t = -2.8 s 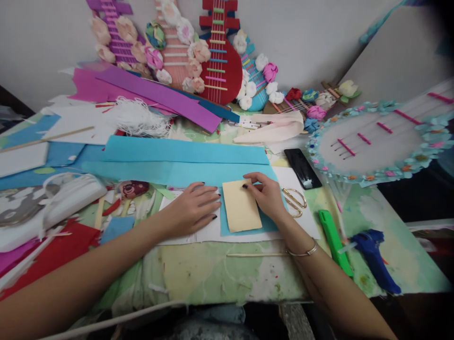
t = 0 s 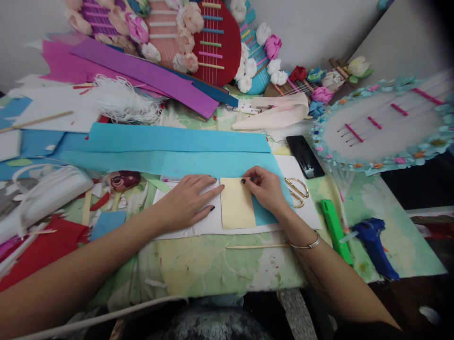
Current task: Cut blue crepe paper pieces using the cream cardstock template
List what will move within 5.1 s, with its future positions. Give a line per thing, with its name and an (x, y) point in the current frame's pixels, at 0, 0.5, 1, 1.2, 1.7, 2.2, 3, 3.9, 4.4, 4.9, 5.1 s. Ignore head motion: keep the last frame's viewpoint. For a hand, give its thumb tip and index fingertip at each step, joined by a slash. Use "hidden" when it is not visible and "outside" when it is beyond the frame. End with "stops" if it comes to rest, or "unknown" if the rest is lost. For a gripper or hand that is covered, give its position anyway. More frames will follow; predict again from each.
left hand: (210, 204)/(222, 189) (209, 210)/(230, 212) (210, 211)/(228, 215) (211, 211)/(230, 216) (210, 210)/(229, 211) (210, 211)/(229, 213) (211, 212)/(228, 214) stops

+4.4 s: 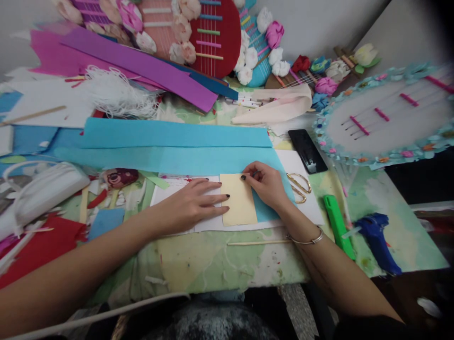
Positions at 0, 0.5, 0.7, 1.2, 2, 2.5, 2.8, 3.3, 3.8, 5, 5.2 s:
green utility knife: (339, 228) (339, 228) (339, 228) (339, 228) (339, 228) (339, 228) (339, 228) (342, 232) hidden (294, 176) (296, 176)
left hand: (211, 210)/(228, 211) (212, 210)/(227, 212) (212, 211)/(228, 212) (213, 211)/(227, 213) (213, 208)/(230, 209) (226, 211)/(238, 205) (237, 220)/(245, 205) (236, 220)/(246, 206) (237, 220)/(246, 208) (234, 212)/(247, 204) (235, 214)/(248, 203)
right hand: (245, 176)/(244, 176) (246, 177)/(244, 176) (246, 176)/(244, 176) (246, 177)/(244, 176) (244, 176)/(244, 175) (244, 178)/(245, 175) (249, 176)/(249, 173) (334, 218)/(350, 223) unknown

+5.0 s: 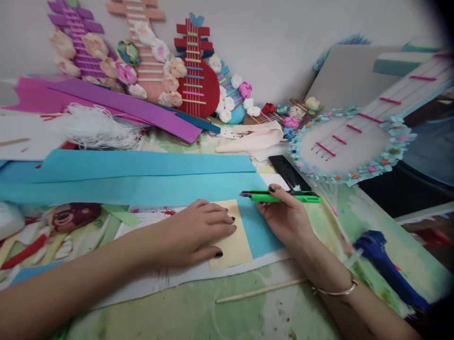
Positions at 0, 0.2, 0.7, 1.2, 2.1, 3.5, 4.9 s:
green utility knife: (282, 196) (284, 196) (281, 195) (279, 192) (278, 204) (263, 229) (262, 228)
left hand: (221, 249)/(237, 235) (224, 251)/(238, 234) (224, 255)/(237, 231) (215, 252)/(237, 230) (216, 231)/(234, 233) (210, 230)/(233, 230) (205, 233)/(225, 222)
right hand: (271, 192)/(275, 189) (274, 192)/(267, 186) (267, 184)/(257, 188) (266, 184)/(259, 182) (258, 194)/(255, 183) (253, 238)/(244, 226) (257, 235)/(247, 227)

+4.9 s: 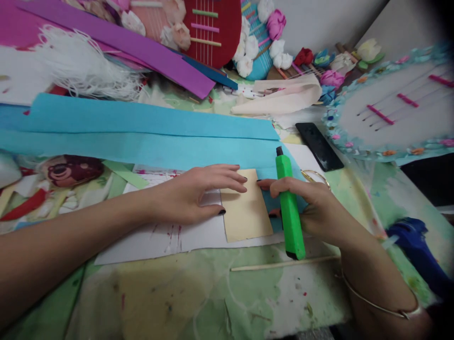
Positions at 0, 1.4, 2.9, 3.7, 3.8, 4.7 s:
green utility knife: (289, 204) (327, 188) (257, 186) (316, 208) (321, 213) (241, 140)
left hand: (220, 203)/(244, 193) (248, 224)/(257, 203) (253, 222)/(255, 201) (248, 222)/(255, 199) stops
right hand: (280, 210)/(270, 201) (287, 173)/(288, 164) (258, 186)/(247, 164) (320, 208)/(311, 188) (325, 214)/(315, 192) (249, 143)/(241, 127)

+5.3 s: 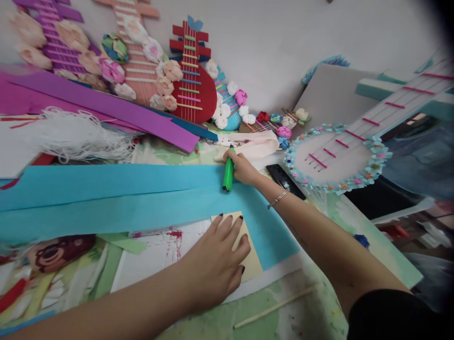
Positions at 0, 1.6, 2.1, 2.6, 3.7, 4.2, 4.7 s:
green utility knife: (229, 170) (226, 162) (226, 162) hidden (289, 226) (289, 228) (287, 231)
left hand: (245, 266)/(247, 241) (238, 260)/(244, 243) (239, 269)/(245, 243) stops
right hand: (236, 171)/(226, 163) (229, 167)/(225, 156) (228, 166)/(226, 157) unknown

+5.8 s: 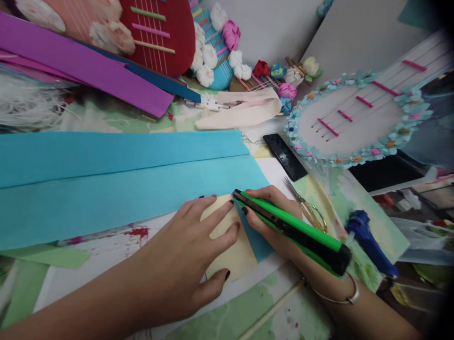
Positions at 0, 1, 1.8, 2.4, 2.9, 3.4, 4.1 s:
green utility knife: (291, 227) (294, 230) (296, 235) (296, 236) (297, 238) (299, 242) (303, 247)

